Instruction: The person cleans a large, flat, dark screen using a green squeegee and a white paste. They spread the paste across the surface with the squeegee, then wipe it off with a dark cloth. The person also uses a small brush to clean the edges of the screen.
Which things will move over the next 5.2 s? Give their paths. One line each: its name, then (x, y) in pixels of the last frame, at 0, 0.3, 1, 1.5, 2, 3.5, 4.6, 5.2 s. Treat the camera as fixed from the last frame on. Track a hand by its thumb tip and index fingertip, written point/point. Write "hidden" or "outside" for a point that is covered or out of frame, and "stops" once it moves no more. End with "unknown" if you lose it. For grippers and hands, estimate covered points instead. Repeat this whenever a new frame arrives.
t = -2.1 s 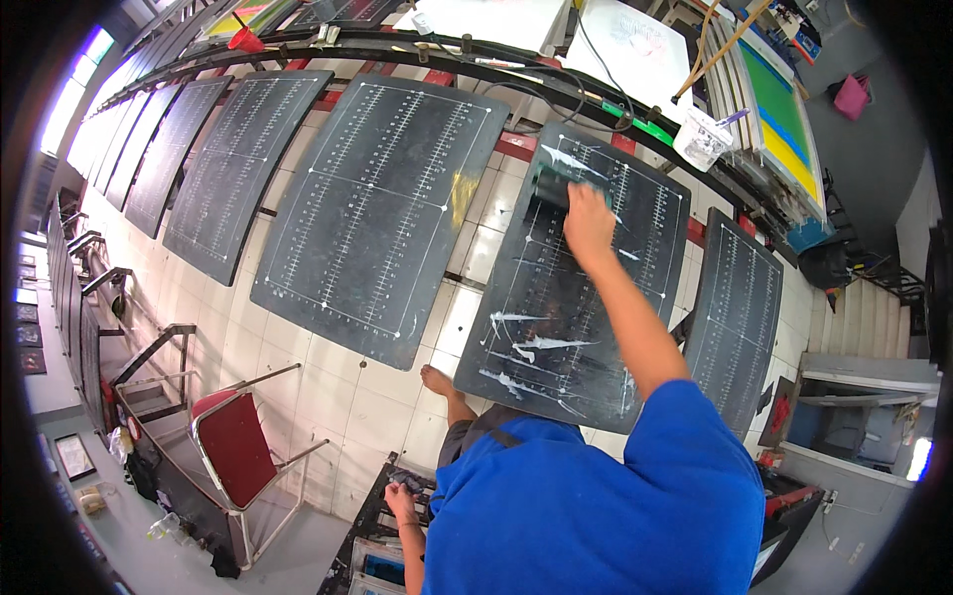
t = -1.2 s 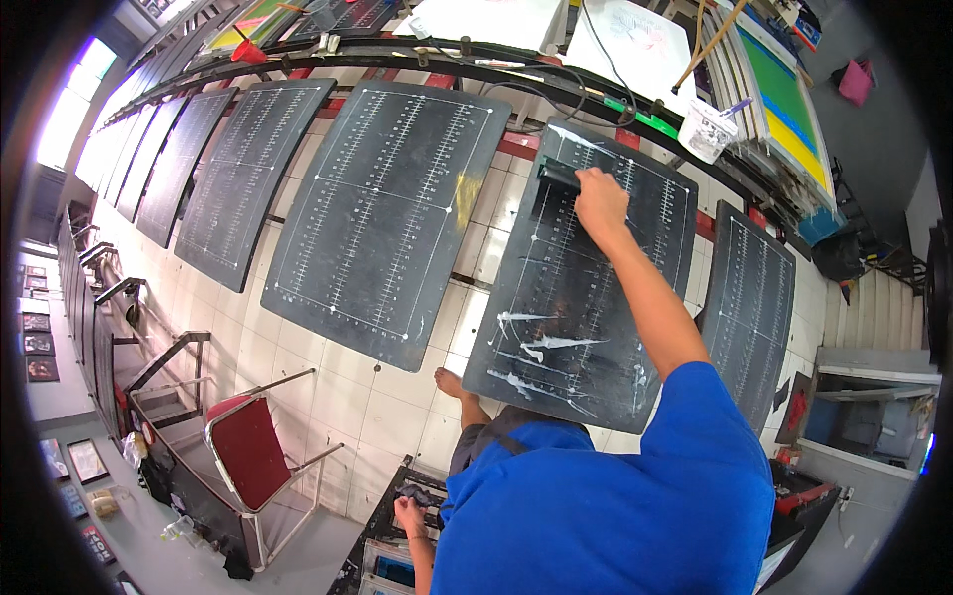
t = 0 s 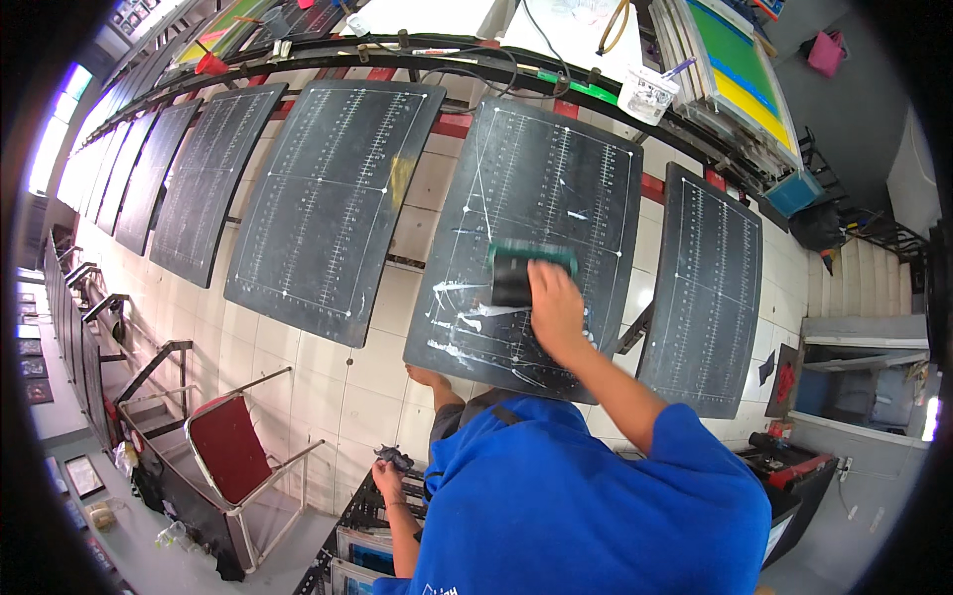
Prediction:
black squeegee with green blade: (532, 274) (587, 149) (526, 152) (569, 130) (568, 289) (546, 294) (576, 200) (557, 169)
small dark cloth: (395, 457) (396, 479) (388, 452) (396, 482) (397, 456) (345, 409) (365, 443) (378, 457)
left hand: (390, 460)/(386, 460) (394, 482)/(389, 481) (385, 461)/(382, 460) (391, 483)/(386, 481) (392, 458)/(388, 456) (340, 408)/(337, 405) (357, 443)/(354, 439) (372, 457)/(368, 454)
right hand: (544, 287)/(539, 263) (593, 164)/(591, 155) (522, 158)/(529, 154) (586, 134)/(573, 122) (578, 296)/(576, 272) (548, 308)/(556, 279) (579, 215)/(583, 195) (581, 183)/(567, 162)

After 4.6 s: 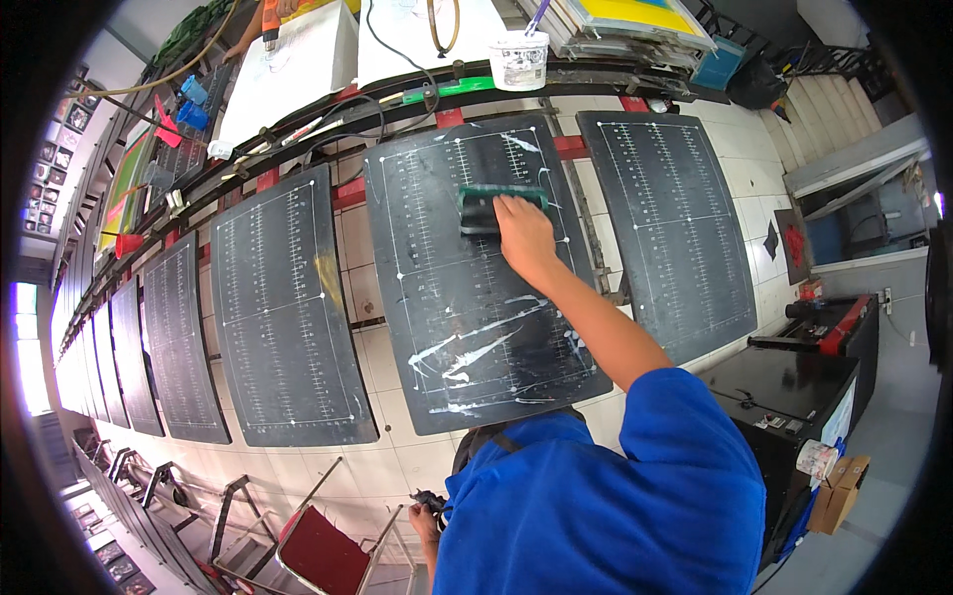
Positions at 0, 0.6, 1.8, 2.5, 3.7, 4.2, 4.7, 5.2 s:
black squeegee with green blade: (499, 210) (467, 188) (535, 253) (566, 354) (469, 280) (415, 301) (496, 369) (478, 388)
small dark cloth: (430, 501) (447, 508) (436, 489) (437, 461) (441, 437) (507, 428) (516, 411) (516, 407)
left hand: (424, 504)/(420, 503) (442, 510)/(437, 510) (432, 491)/(429, 490) (431, 462)/(430, 461) (439, 444)/(437, 443) (506, 436)/(503, 436) (516, 418)/(514, 419) (517, 413)/(514, 413)
right hand: (510, 223)/(504, 201) (497, 188)/(473, 176) (557, 263)/(538, 239) (568, 383)/(569, 345) (485, 290)/(473, 274) (433, 304)/(428, 298) (517, 357)/(490, 366) (502, 368)/(473, 386)

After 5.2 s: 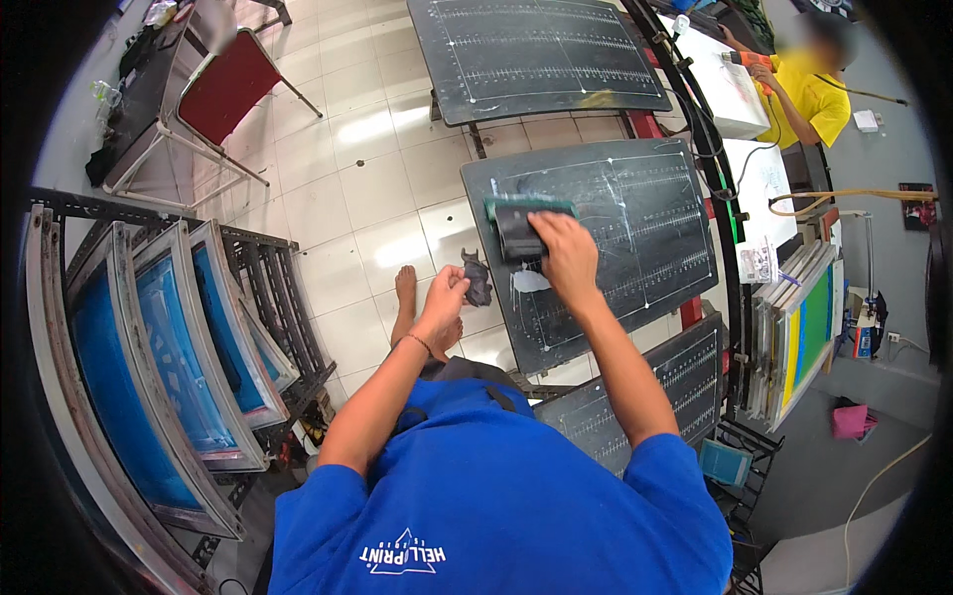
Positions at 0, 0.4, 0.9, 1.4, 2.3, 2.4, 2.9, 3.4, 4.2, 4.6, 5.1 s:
black squeegee with green blade: (530, 228) (552, 300) (586, 359) (568, 322) (586, 378) (581, 378) (556, 335) (576, 366) (515, 203) (528, 234) (536, 210)
small dark cloth: (475, 278) (478, 278) (506, 360) (510, 368) (516, 376) (518, 377) (516, 370) (504, 353) (462, 297) (456, 241) (450, 208)
left hand: (468, 280)/(466, 278) (471, 280)/(470, 277) (502, 355)/(503, 352) (507, 357)/(507, 354) (511, 367)/(511, 364) (512, 367)/(513, 365) (511, 362)/(512, 358) (498, 347)/(497, 343) (452, 296)/(452, 293) (447, 238)/(448, 237) (442, 203)/(442, 202)
right hand: (552, 250)/(536, 222) (575, 315)/(557, 289) (604, 383)/(590, 357) (590, 340)/(576, 315) (606, 397)/(592, 378) (602, 396)/(588, 379) (574, 354)/(562, 332) (595, 381)/(580, 361) (538, 215)/(521, 193) (546, 255)/(534, 227) (539, 232)/(544, 203)

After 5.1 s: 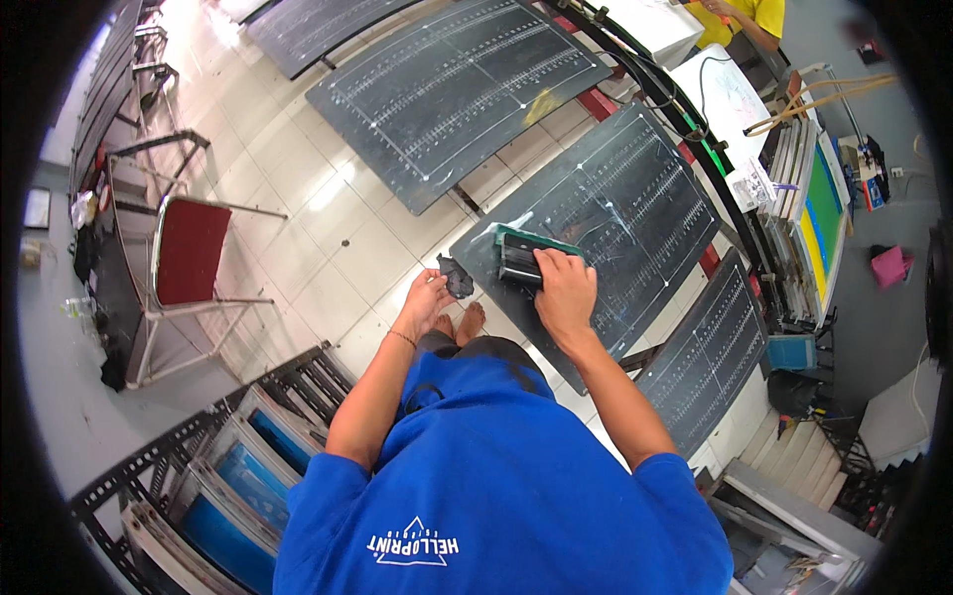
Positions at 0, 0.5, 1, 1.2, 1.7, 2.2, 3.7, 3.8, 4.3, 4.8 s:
black squeegee with green blade: (536, 259) (535, 259) (491, 293) (478, 293) (588, 202) (505, 259) (529, 246) (489, 278) (486, 285) (538, 273)
small dark cloth: (454, 277) (453, 275) (450, 277) (443, 281) (442, 262) (443, 270) (442, 273) (441, 274) (438, 280) (444, 282)
left hand: (445, 276)/(445, 275) (444, 267)/(445, 265) (443, 271)/(443, 268) (438, 273)/(440, 270) (435, 255)/(437, 256) (436, 261)/(438, 261) (435, 265)/(437, 265) stops
right hand: (547, 277)/(540, 250) (537, 284)/(539, 253) (493, 324)/(499, 289) (478, 324)/(487, 288) (582, 227)/(592, 199) (500, 290)/(516, 253) (530, 268)/(538, 239) (499, 306)/(500, 276) (493, 319)/(498, 286) (541, 285)/(559, 293)

